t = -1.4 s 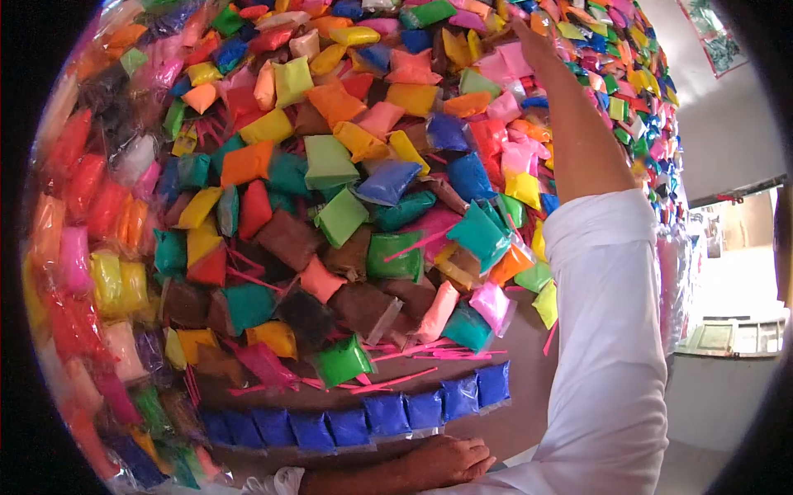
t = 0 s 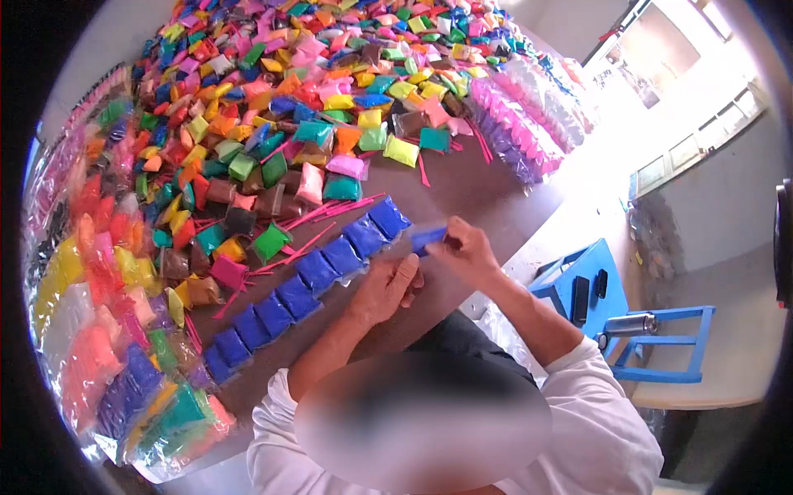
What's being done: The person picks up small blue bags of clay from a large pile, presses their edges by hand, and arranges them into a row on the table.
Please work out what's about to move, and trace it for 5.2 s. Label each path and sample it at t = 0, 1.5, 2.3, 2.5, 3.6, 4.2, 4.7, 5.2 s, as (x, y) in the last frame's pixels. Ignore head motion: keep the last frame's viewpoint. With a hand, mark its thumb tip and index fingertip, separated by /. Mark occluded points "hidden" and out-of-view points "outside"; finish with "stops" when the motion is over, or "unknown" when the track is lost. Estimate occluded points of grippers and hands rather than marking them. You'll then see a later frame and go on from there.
small blue clay bag: (429, 240) (442, 227) (414, 203) stops
small blue clay bag: (284, 105) (284, 105) (284, 105) (284, 105) (284, 105) (285, 78) (376, 166) (416, 250)
left hand: (414, 258)/(415, 286) (420, 266)/(415, 284) (423, 270)/(418, 288) (423, 270)/(417, 287) (419, 269)/(417, 285) (418, 267)/(416, 284) (403, 255)/(414, 277) (423, 272)/(421, 277)
right hand: (436, 250)/(430, 237) (444, 226)/(443, 217) (426, 202)/(430, 191) (417, 210)/(419, 199) (310, 98)/(306, 84) (292, 79)/(291, 77) (391, 162)/(381, 154) (430, 249)/(421, 234)

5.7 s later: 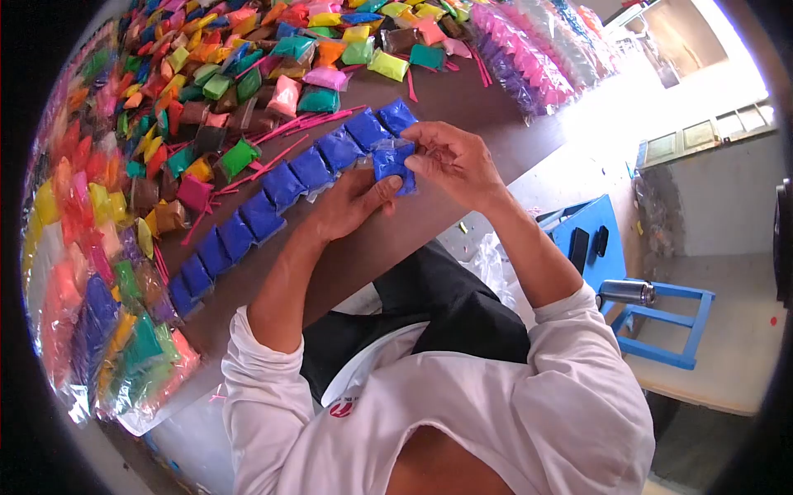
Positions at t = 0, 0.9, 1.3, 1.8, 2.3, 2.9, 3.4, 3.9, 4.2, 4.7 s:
small blue clay bag: (393, 166) (400, 190) (403, 193) (402, 195) (397, 195) stops
left hand: (397, 181)/(397, 186) (410, 199)/(412, 188) (412, 198)/(408, 191) (413, 203)/(403, 198) (413, 199)/(399, 199) (411, 202)/(399, 196) (408, 198)/(400, 191) (407, 200)/(402, 195) (408, 197)/(400, 195) (409, 204)/(401, 197)
right hand: (410, 163)/(405, 140) (416, 181)/(406, 163) (411, 186)/(408, 168) (414, 190)/(410, 176) (410, 192)/(408, 177) (411, 194)/(411, 184) (405, 187)/(395, 177) (407, 188)/(404, 175) (402, 189)/(395, 173) (397, 186)/(397, 174)

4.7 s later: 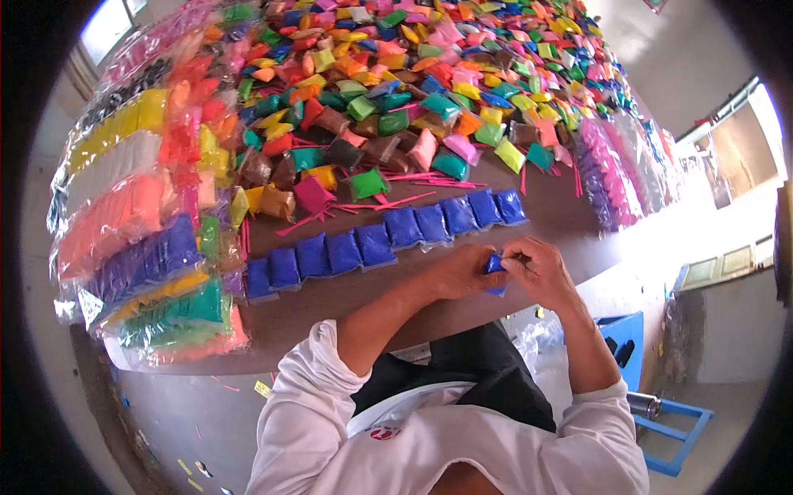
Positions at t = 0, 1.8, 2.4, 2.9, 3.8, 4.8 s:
small blue clay bag: (496, 272) (549, 97) hidden hidden hidden hidden
right hand: (507, 264)/(509, 255) (550, 108)/(553, 105) (472, 86)/(478, 78) (280, 159)/(281, 110) (514, 79)/(527, 80) (349, 90)/(362, 87)

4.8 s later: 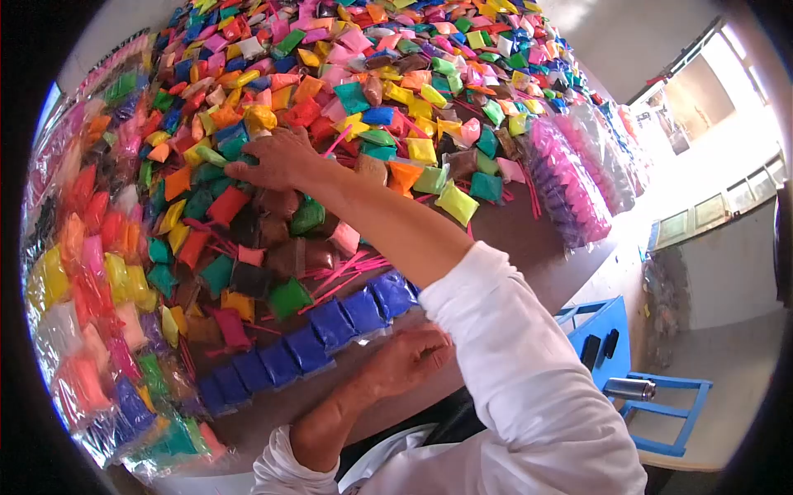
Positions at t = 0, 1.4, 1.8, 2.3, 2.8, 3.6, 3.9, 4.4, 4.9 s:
left hand: (447, 356)/(443, 353) (447, 354)/(442, 350) (456, 349)/(445, 348) (428, 388)/(417, 386) (331, 414)/(323, 413) (327, 413)/(321, 414) (329, 414)/(322, 414) (327, 412)/(319, 415) (321, 411)/(312, 417)
right hand: (235, 168)/(254, 152) (373, 145)/(379, 119) (531, 256)/(523, 252) (536, 260)/(525, 259) (538, 264)/(526, 265) (540, 267)/(526, 267) (537, 268)/(525, 269) (535, 271)/(524, 273) (527, 277)/(518, 277)

